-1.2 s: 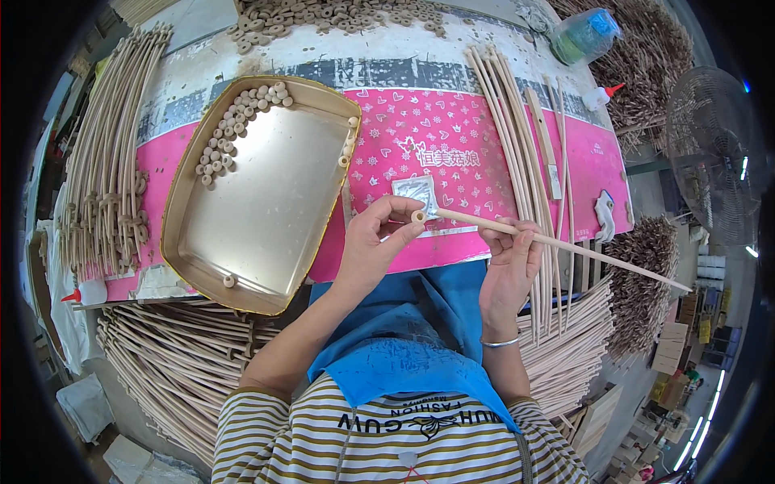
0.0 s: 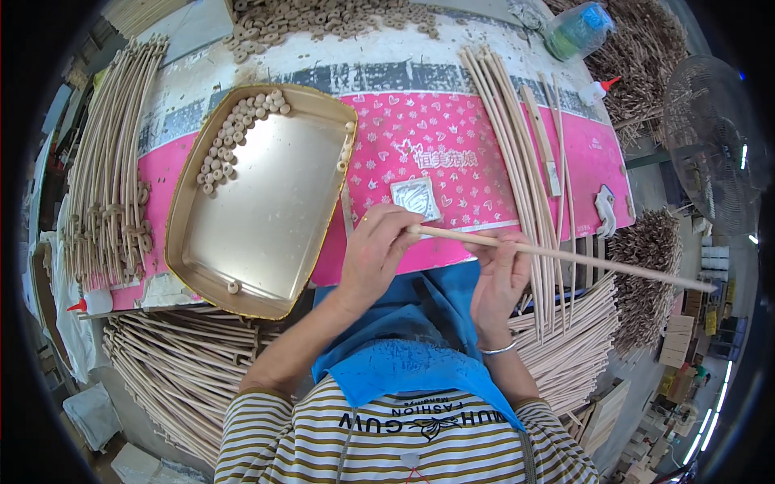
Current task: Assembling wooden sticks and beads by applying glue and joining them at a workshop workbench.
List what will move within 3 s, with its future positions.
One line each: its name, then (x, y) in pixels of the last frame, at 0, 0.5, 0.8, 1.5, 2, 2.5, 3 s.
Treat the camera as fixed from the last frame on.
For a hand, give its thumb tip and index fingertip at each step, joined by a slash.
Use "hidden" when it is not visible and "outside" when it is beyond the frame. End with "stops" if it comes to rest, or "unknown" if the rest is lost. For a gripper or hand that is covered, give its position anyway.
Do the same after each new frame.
long wooden stick: (567, 255) (476, 267) (467, 276) hidden hidden hidden hidden
round wooden bead: (412, 230) (340, 208) (309, 181) hidden hidden hidden hidden
gold tray of wooden beads: (260, 200) (260, 200) (260, 200) (260, 200) (260, 200) (248, 189) (286, 155)
left hand: (415, 232)/(417, 216) (359, 212)/(361, 187) (312, 179)/(322, 156) (420, 231)/(436, 224) (239, 251)/(225, 225) (203, 269)/(207, 262) (210, 254)/(212, 239)
right hand: (513, 243)/(501, 236) (502, 300)/(518, 276) (505, 311)/(511, 294) (542, 227)/(558, 208) (535, 234)/(554, 210) (550, 224)/(574, 218) (549, 222)/(562, 217)

